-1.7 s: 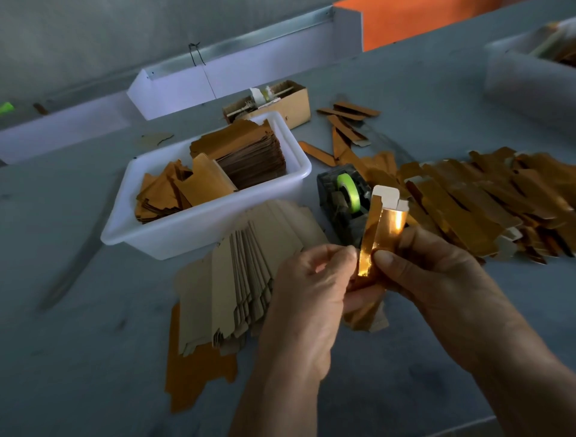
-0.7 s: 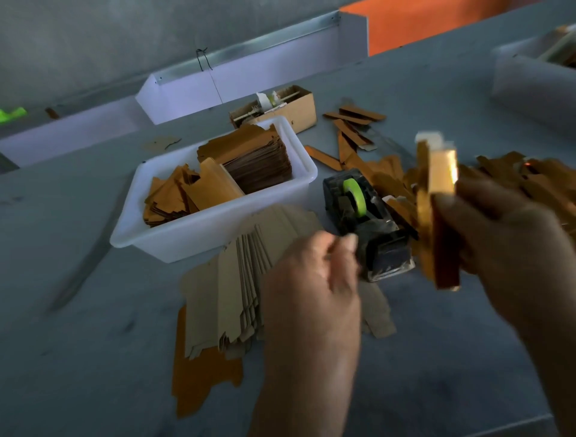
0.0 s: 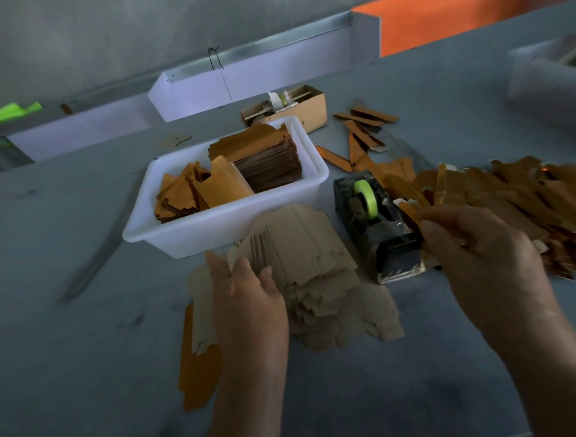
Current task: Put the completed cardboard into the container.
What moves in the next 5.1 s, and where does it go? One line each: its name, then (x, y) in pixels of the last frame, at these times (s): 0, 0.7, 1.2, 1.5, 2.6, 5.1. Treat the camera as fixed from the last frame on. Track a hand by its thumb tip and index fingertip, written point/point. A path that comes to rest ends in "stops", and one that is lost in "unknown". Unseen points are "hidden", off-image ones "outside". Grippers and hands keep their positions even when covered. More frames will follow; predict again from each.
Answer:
gold cardboard sleeve: hidden (246, 254) (268, 249) (340, 249) (356, 269) (388, 301)
left hand: (263, 265)/(250, 262) (243, 262)/(239, 260) (271, 245)/(266, 239) (385, 269)/(387, 259) (360, 268)/(356, 264) (397, 295)/(406, 305)
right hand: (426, 221)/(416, 214) (438, 231)/(431, 227) (417, 250)/(404, 243) (371, 257)/(352, 261) (372, 289)/(380, 280) (380, 238)/(367, 275)

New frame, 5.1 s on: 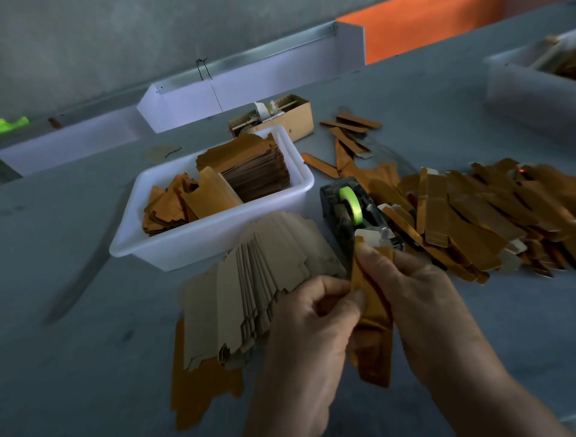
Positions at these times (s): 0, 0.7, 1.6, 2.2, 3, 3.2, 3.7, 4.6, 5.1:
gold cardboard sleeve: (373, 306) (358, 265) (365, 253) (385, 242) (373, 285) (375, 281) (378, 286) (378, 279) (442, 200)
left hand: (382, 299)/(391, 310) (349, 243)/(352, 252) (356, 233)/(360, 238) (379, 232)/(378, 238) (372, 264)/(379, 269) (378, 269)/(382, 274) (389, 280)/(392, 285) (372, 270)/(367, 268) (334, 307)/(314, 278)
right hand: (361, 245)/(351, 281) (378, 230)/(375, 237) (384, 255)/(384, 259) (388, 253)/(387, 260) (395, 296)/(369, 283) (395, 301)/(380, 209) (384, 295)/(385, 209) (381, 291)/(373, 262) (438, 184)/(452, 180)

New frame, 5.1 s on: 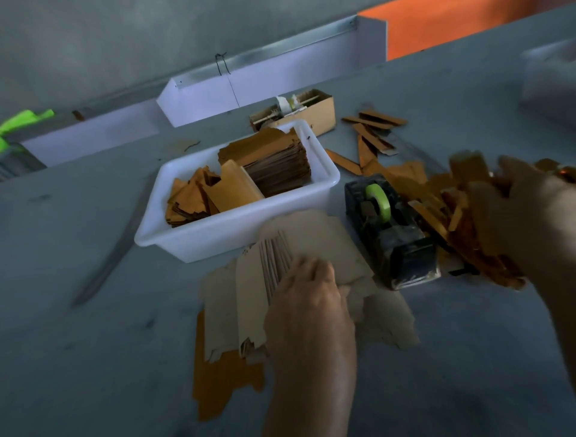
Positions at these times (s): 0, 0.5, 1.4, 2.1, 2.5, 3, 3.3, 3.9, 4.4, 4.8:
gold cardboard sleeve: (479, 200) (462, 199) stops
gold cardboard sleeve: hidden (327, 257) (345, 259) (360, 282) (362, 282) (393, 321) (394, 310) (410, 276) (416, 306) (368, 260)
left hand: (360, 306)/(340, 276) (321, 277)/(320, 275) (347, 258)/(306, 240) (374, 284)/(353, 278) (371, 273)/(380, 298) (391, 306)/(393, 297) (387, 286)/(397, 275) (413, 338)/(404, 315) (407, 298)/(418, 300) (359, 252)/(367, 263)
right hand: (474, 184)/(489, 180) (375, 260)/(368, 269) (377, 297)/(370, 298) (372, 311)/(374, 298) (387, 286)/(373, 285) (401, 289)/(377, 288) (398, 289)/(376, 276) (398, 274)/(385, 291) (405, 262)/(389, 281) (423, 227)/(418, 231)

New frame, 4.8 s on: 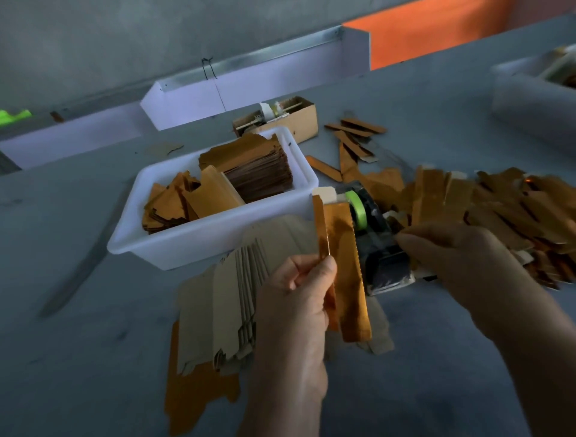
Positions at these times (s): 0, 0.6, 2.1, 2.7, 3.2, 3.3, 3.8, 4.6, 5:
gold cardboard sleeve: (341, 267) (358, 257) (377, 288) (382, 291) (395, 256) (394, 256) (396, 255) (456, 209) (456, 209)
left hand: (333, 259)/(340, 270) (344, 251)/(352, 258) (379, 279)/(385, 281) (400, 285)/(398, 290) (382, 267)/(398, 289) (378, 266)/(392, 283) (353, 259)/(350, 235) (232, 274)/(240, 298) (256, 270)/(254, 309)
right hand: (396, 234)/(391, 237) (378, 233)/(378, 238) (411, 297)/(381, 280) (377, 286)/(399, 262) (377, 277)/(404, 254) (367, 280)/(409, 255) (397, 254)/(393, 257) (450, 216)/(453, 203) (431, 233)/(430, 219)

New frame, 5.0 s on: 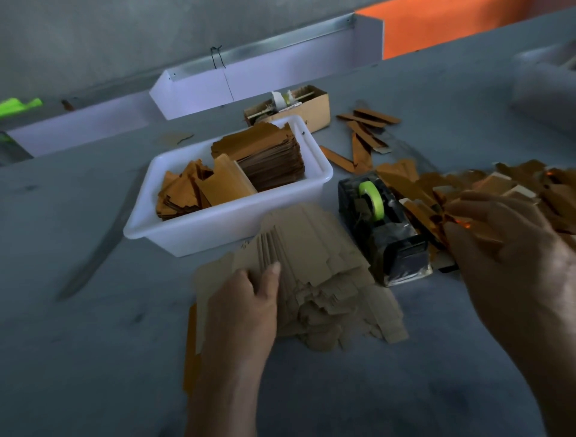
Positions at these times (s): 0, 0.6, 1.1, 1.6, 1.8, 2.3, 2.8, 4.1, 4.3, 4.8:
gold cardboard sleeve: (247, 261) (270, 253) (354, 251) (359, 293) (353, 286) (359, 271) (390, 305) (409, 285) (422, 295) (373, 273)
left hand: (271, 258)/(268, 295) (286, 255)/(286, 272) (382, 276)/(385, 272) (369, 280)/(345, 260) (361, 267)/(343, 255) (371, 259)/(378, 274) (392, 286)/(401, 274) (392, 290)/(391, 291) (417, 291)/(422, 293) (362, 252)/(371, 259)
right hand: (450, 224)/(449, 209) (419, 242)/(409, 227) (370, 270)/(359, 279) (381, 290)/(357, 273) (383, 294)/(366, 288) (380, 281)/(366, 287) (392, 284)/(372, 267) (411, 254)/(398, 265) (418, 252)/(415, 271) (418, 227)/(411, 227)

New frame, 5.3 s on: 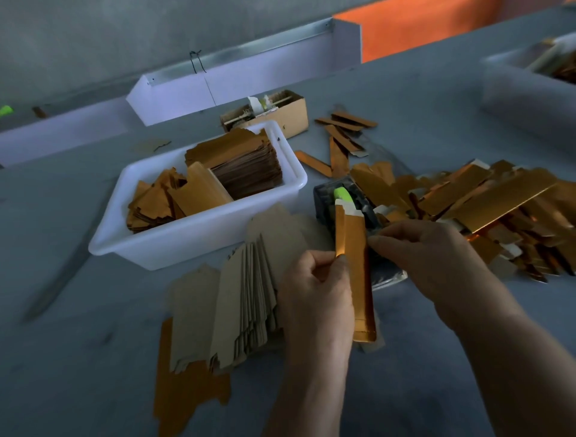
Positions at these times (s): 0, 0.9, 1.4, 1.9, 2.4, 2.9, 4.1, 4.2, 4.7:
gold cardboard sleeve: (356, 270) (375, 249) (384, 230) (384, 271) (382, 274) (387, 257) (457, 203) (457, 206) (466, 213)
flat cardboard blank: hidden hidden hidden hidden hidden hidden (235, 274) (234, 270) (285, 262)
left hand: (346, 250)/(352, 254) (362, 230)/(367, 235) (373, 229)/(379, 240) (377, 254)/(383, 259) (379, 269)/(394, 268) (373, 263)/(390, 268) (244, 273)/(245, 312) (237, 269)/(242, 303) (276, 272)/(277, 284)
right hand: (367, 235)/(366, 241) (381, 253)/(382, 258) (397, 259)/(393, 263) (412, 276)/(384, 265) (384, 275)/(392, 237) (373, 271)/(391, 250) (460, 184)/(476, 179) (461, 193)/(481, 175) (368, 267)/(336, 273)

